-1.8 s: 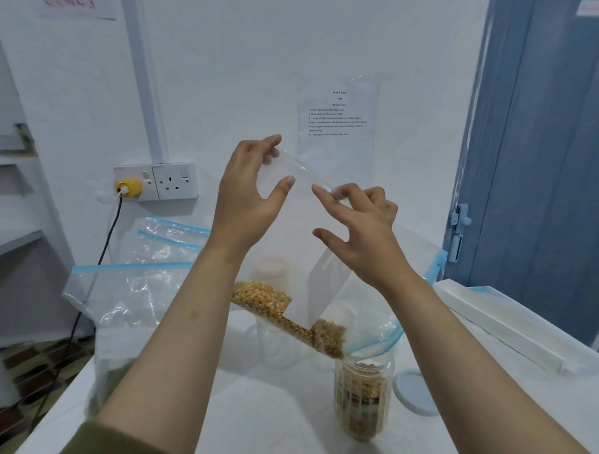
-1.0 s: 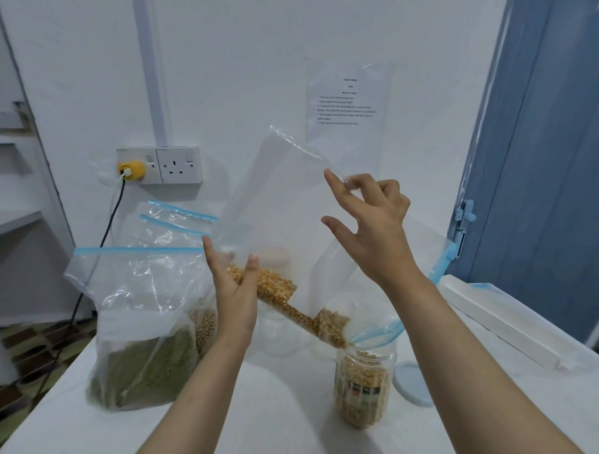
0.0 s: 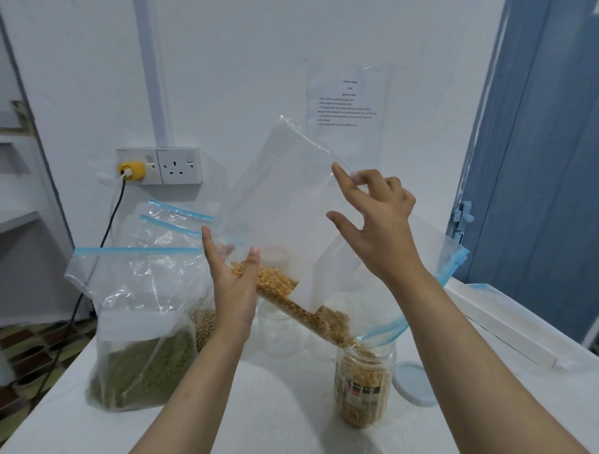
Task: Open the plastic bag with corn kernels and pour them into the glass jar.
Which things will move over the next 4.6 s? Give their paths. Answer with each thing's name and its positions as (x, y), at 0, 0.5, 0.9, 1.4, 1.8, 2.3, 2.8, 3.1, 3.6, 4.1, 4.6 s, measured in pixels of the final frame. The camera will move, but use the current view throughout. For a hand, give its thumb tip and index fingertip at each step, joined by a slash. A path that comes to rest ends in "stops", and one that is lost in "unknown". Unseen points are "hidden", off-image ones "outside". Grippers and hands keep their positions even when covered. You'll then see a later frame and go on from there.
left hand: (256, 246)/(205, 223) (257, 246)/(205, 224) (256, 245)/(205, 223) (258, 243)/(206, 219) (256, 244)/(205, 221) (257, 243)/(205, 220) (257, 241)/(205, 217) (259, 240)/(208, 216) (262, 238)/(209, 209) stops
right hand: (333, 212)/(337, 167) (332, 212)/(336, 167) (332, 211)/(336, 167) (334, 209)/(340, 165) (334, 209)/(340, 165) (336, 208)/(342, 164) (337, 205)/(343, 162) (338, 205)/(344, 162) stops

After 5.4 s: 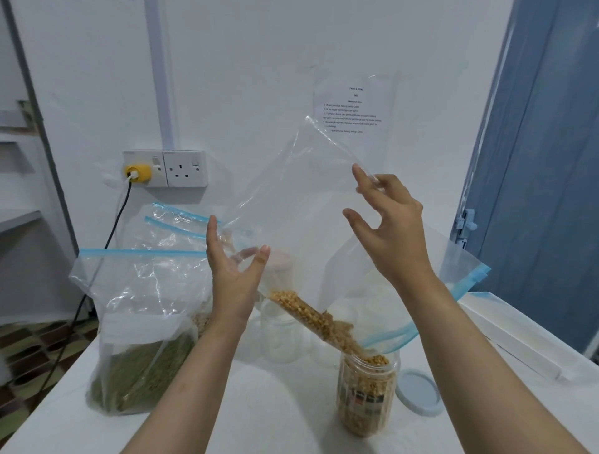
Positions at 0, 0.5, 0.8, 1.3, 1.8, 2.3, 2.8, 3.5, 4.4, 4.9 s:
clear zip bag with blue seal: (337, 249) (340, 247) (342, 249) (342, 249) (343, 249) (346, 247) (350, 243) (353, 244) (362, 240) (363, 240)
left hand: (271, 246)/(217, 210) (265, 248)/(209, 213) (278, 261)/(232, 222) (275, 261)/(233, 218) (277, 262)/(237, 219) (280, 259)/(236, 216) (281, 257)/(237, 212) (284, 253)/(241, 207) (290, 243)/(247, 198) (290, 241)/(247, 196)
right hand: (348, 210)/(358, 167) (352, 209)/(363, 167) (351, 210)/(360, 169) (353, 209)/(360, 167) (363, 225)/(363, 184) (366, 221)/(374, 175) (367, 219)/(380, 167) (375, 215)/(394, 164) (384, 213)/(410, 161) (386, 214)/(412, 165)

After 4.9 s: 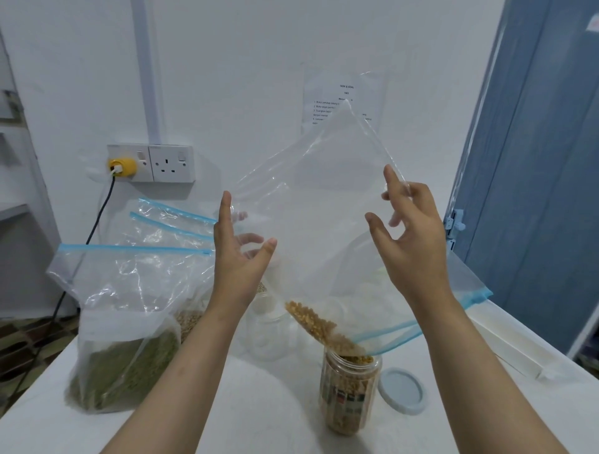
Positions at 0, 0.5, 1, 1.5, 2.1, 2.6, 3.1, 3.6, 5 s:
clear zip bag with blue seal: (344, 239) (350, 239) (358, 241) (362, 241) (369, 238) (374, 236) (380, 234) (381, 234) (415, 257)
left hand: (273, 239)/(228, 192) (277, 234)/(236, 187) (286, 237)/(253, 191) (290, 236)/(255, 188) (298, 233)/(266, 183) (302, 228)/(272, 178) (309, 224)/(281, 172) (319, 216)/(296, 164) (343, 261)/(339, 221)
right hand: (369, 213)/(394, 164) (378, 216)/(405, 169) (389, 215)/(416, 169) (396, 215)/(426, 169) (401, 226)/(413, 188) (408, 222)/(429, 184) (420, 222)/(439, 184) (429, 223)/(448, 190) (450, 280)/(459, 250)

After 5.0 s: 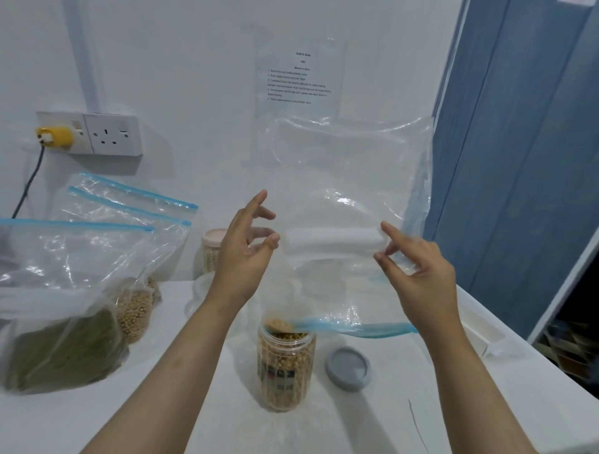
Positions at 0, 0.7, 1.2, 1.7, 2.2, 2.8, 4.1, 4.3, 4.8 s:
clear zip bag with blue seal: (344, 229) (341, 219) (338, 214) (339, 213) (336, 213) (346, 224) (339, 219) (346, 221) (382, 251)
left hand: (275, 235)/(265, 191) (276, 228)/(266, 184) (282, 261)/(271, 212) (276, 307)/(282, 256) (285, 283)/(274, 233) (297, 274)/(295, 238) (268, 312)/(288, 280) (275, 319)/(288, 270) (326, 269)/(330, 257)
right hand: (380, 254)/(387, 222) (377, 240)/(392, 207) (375, 237)/(388, 204) (376, 238)/(389, 205) (374, 238)/(388, 206) (385, 235)/(403, 196) (377, 230)/(390, 198) (378, 229)/(395, 196) (403, 246)/(415, 215)

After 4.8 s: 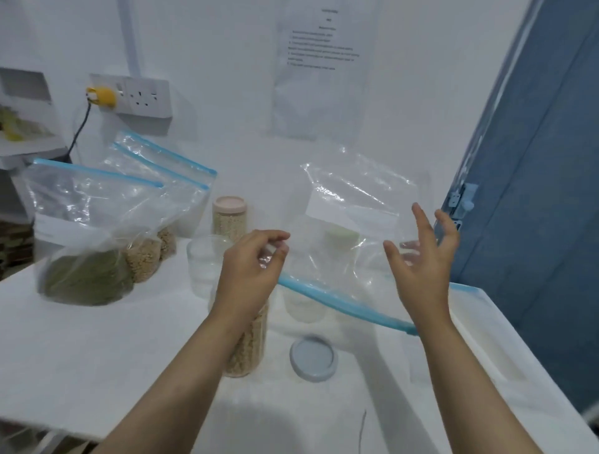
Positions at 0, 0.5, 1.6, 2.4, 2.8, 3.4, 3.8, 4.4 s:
clear zip bag with blue seal: (356, 239) (415, 266) (443, 333) (405, 359) (409, 351) (453, 332) (452, 334) (470, 349)
long white box: (475, 342) (475, 342) hidden (466, 324) (453, 320) (505, 274) (492, 299) (461, 322)
left hand: (283, 246)/(289, 233) (338, 247)/(351, 247) (425, 320)/(409, 281) (371, 349)/(354, 317) (374, 344)/(363, 314) (430, 306)/(413, 275) (467, 340)/(430, 303) (464, 364)/(438, 335)
right hand: (388, 239)/(411, 204) (475, 299)/(476, 296) (500, 283)/(516, 268) (483, 366)/(514, 336) (471, 350)/(505, 331) (520, 317)/(564, 296) (508, 339)/(546, 315) (473, 365)/(509, 343)

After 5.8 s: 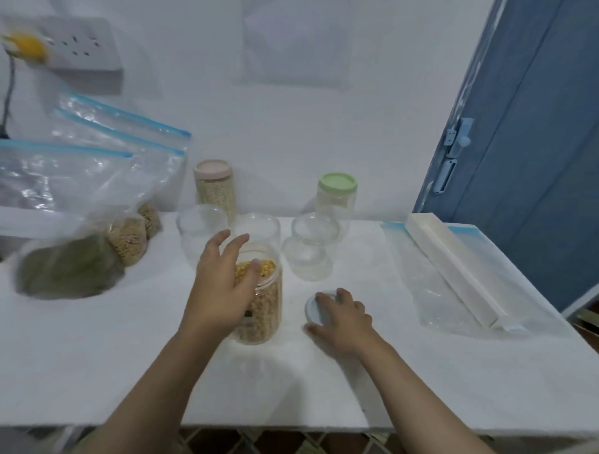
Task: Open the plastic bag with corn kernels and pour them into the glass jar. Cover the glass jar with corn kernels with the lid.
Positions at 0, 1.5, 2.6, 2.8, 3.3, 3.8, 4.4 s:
labelled glass jar of corn kernels: (258, 300) (225, 304) stops
round blue-grey lid: (324, 310) (255, 261) stops
left hand: (254, 258)/(248, 233) (222, 263)/(232, 246) (213, 259)/(228, 241) (210, 254)/(232, 240) (215, 260)/(222, 241) (227, 260)/(227, 245) (220, 251)/(235, 235)
right hand: (306, 322)/(318, 292) (270, 260)/(258, 242) (276, 239)/(262, 239) (280, 244)/(267, 247) (283, 244)/(263, 251) (278, 246)/(264, 249) (259, 258)/(263, 244)

